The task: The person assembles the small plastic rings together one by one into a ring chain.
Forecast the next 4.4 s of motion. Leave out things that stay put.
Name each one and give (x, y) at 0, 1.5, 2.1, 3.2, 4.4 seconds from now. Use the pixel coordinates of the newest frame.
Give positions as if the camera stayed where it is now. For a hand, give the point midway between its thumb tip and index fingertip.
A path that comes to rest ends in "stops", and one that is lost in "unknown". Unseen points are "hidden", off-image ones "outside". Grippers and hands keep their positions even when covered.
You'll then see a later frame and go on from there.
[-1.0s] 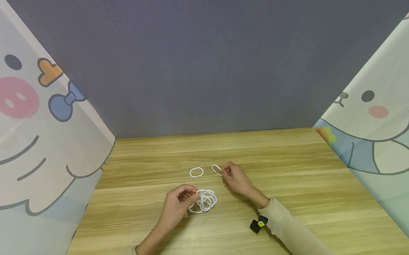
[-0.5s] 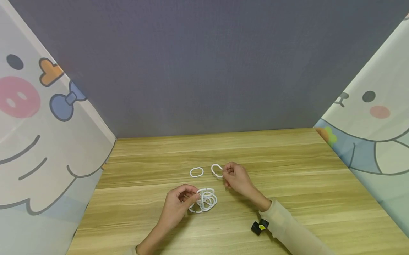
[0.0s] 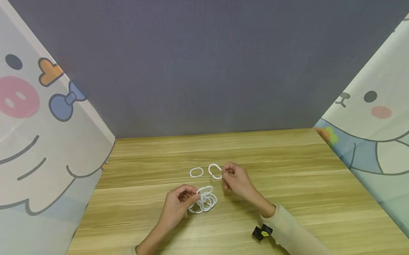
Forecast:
white plastic ring: (215, 171) (208, 184) (211, 186) (213, 192) (207, 195)
right hand: (223, 177) (215, 190) (218, 190) (217, 193) (212, 198)

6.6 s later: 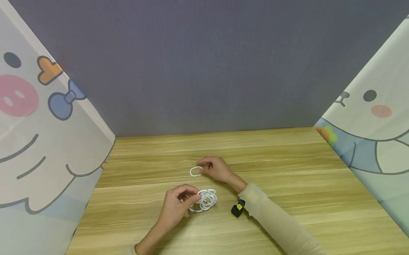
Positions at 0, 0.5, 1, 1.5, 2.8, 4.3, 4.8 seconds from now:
white plastic ring: (206, 193) (206, 192) (206, 191) (205, 190) (204, 190) (221, 191) (227, 189)
white plastic ring: (197, 171) (199, 172) (204, 173) (206, 170) (208, 183) (226, 183) (232, 180)
left hand: (199, 199) (199, 199) (199, 199) (198, 198) (197, 199) (184, 197) (180, 203)
right hand: (197, 171) (198, 174) (204, 175) (209, 172) (210, 185) (228, 182) (235, 179)

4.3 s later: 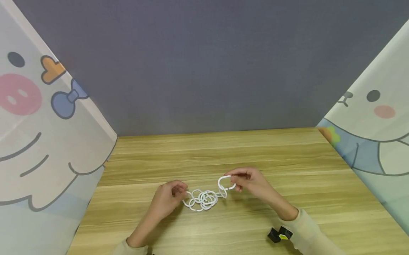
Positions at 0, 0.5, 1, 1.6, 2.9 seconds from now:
white plastic ring chain: (206, 198) (208, 197) (207, 195) (204, 179) hidden
white plastic ring: (222, 191) (228, 189) (234, 181) (242, 166) hidden
white plastic ring: (227, 183) (233, 180) (242, 171) (253, 159) hidden
left hand: (185, 197) (181, 202) (174, 190) (149, 169) unknown
right hand: (229, 182) (236, 179) (246, 170) (257, 157) unknown

